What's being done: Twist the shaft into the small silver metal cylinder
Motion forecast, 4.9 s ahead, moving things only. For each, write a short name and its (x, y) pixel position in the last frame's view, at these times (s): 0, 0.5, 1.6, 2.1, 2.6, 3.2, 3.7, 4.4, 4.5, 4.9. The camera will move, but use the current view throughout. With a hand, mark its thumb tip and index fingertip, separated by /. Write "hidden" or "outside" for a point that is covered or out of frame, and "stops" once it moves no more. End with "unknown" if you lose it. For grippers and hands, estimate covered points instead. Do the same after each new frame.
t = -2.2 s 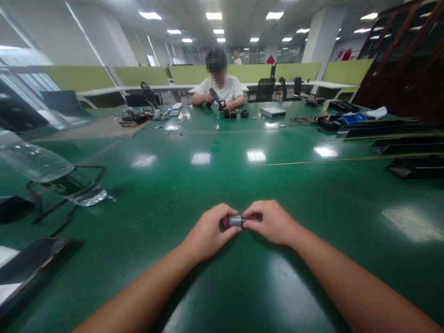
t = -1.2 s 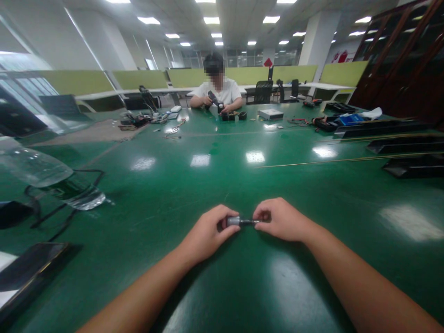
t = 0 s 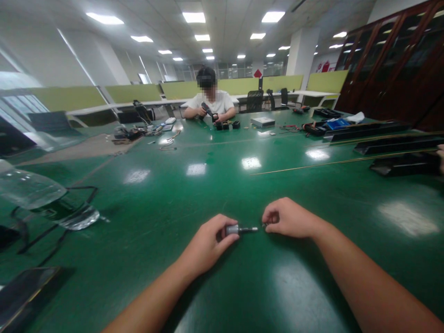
small dark metal shaft fitting: (265, 225) (257, 229) (242, 227) (246, 228) (251, 228) (261, 224) (251, 227) (242, 228) stops
right hand: (269, 230)/(265, 227) (257, 235)/(255, 231) (242, 233)/(238, 230) (248, 233)/(243, 230) (252, 234)/(247, 230) (264, 228)/(260, 226) (250, 232)/(247, 230) (242, 233)/(238, 231) stops

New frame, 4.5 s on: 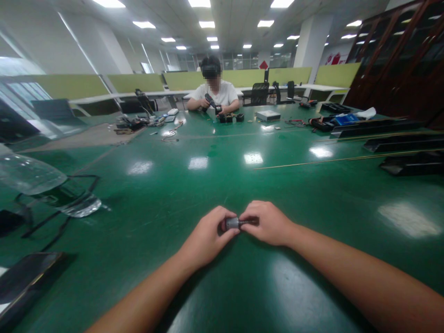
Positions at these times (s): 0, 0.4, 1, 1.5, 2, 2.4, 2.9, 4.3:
small dark metal shaft fitting: (243, 222) (245, 223) (250, 222) (254, 222) (257, 222) (262, 220) (244, 222) (251, 222)
right hand: (243, 227)/(240, 225) (245, 227)/(242, 225) (251, 227)/(248, 224) (255, 227)/(253, 225) (259, 227)/(256, 224) (265, 225)/(262, 222) (242, 227)/(240, 224) (251, 227)/(249, 224)

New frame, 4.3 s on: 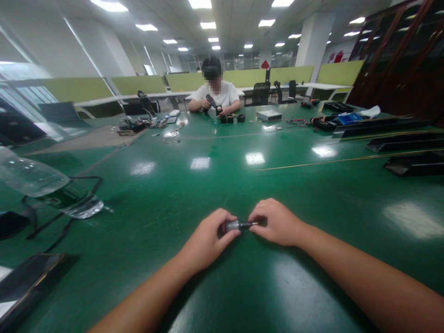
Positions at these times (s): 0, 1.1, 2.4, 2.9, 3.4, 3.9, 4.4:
small dark metal shaft fitting: (252, 224) (262, 223) (243, 224) (245, 223) (252, 223) (256, 224) (260, 223)
right hand: (251, 229)/(250, 226) (265, 227)/(263, 224) (241, 229)/(239, 226) (245, 229)/(244, 227) (252, 229)/(251, 227) (257, 229)/(256, 227) (262, 229)/(260, 226)

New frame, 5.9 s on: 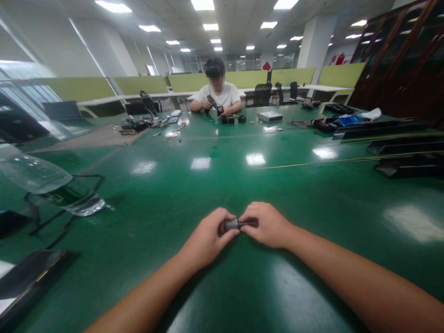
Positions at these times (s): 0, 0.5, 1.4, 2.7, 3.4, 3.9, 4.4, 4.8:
small dark metal shaft fitting: (243, 224) (247, 224) (256, 224) (243, 225) (244, 224) (248, 224) (254, 224) (257, 224)
right hand: (243, 229)/(241, 227) (249, 229)/(246, 227) (257, 228)/(254, 227) (242, 230)/(239, 227) (244, 229)/(242, 226) (249, 229)/(247, 227) (254, 228)/(252, 227) (259, 228)/(256, 227)

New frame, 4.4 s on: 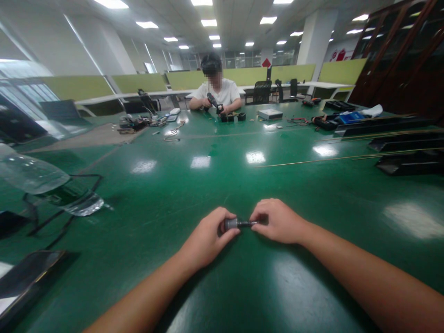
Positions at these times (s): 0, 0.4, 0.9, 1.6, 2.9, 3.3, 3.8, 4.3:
small dark metal shaft fitting: (253, 223) (257, 223) (263, 221) (241, 222) (250, 222) (257, 221) (264, 221) (259, 220)
right hand: (254, 227)/(252, 226) (259, 227)/(255, 226) (266, 227)/(262, 224) (240, 228)/(238, 226) (251, 226)/(250, 225) (257, 226)/(255, 225) (267, 224)/(264, 221) (260, 225)/(258, 221)

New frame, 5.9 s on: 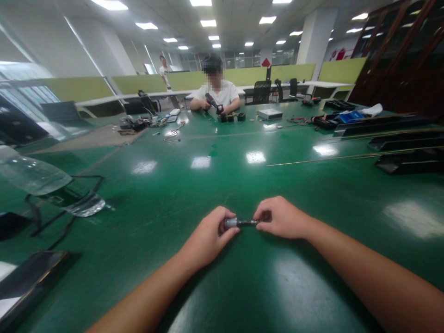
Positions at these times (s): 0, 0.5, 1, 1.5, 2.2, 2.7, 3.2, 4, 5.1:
small dark metal shaft fitting: (257, 221) (264, 220) (260, 221) (241, 221) (242, 221) (247, 221) (255, 221) (263, 217) (243, 222)
right hand: (260, 226)/(256, 224) (267, 226)/(264, 222) (261, 226)/(258, 223) (240, 226)/(238, 224) (241, 226)/(239, 224) (247, 226)/(245, 224) (257, 225)/(254, 223) (265, 221)/(263, 219) (243, 228)/(238, 224)

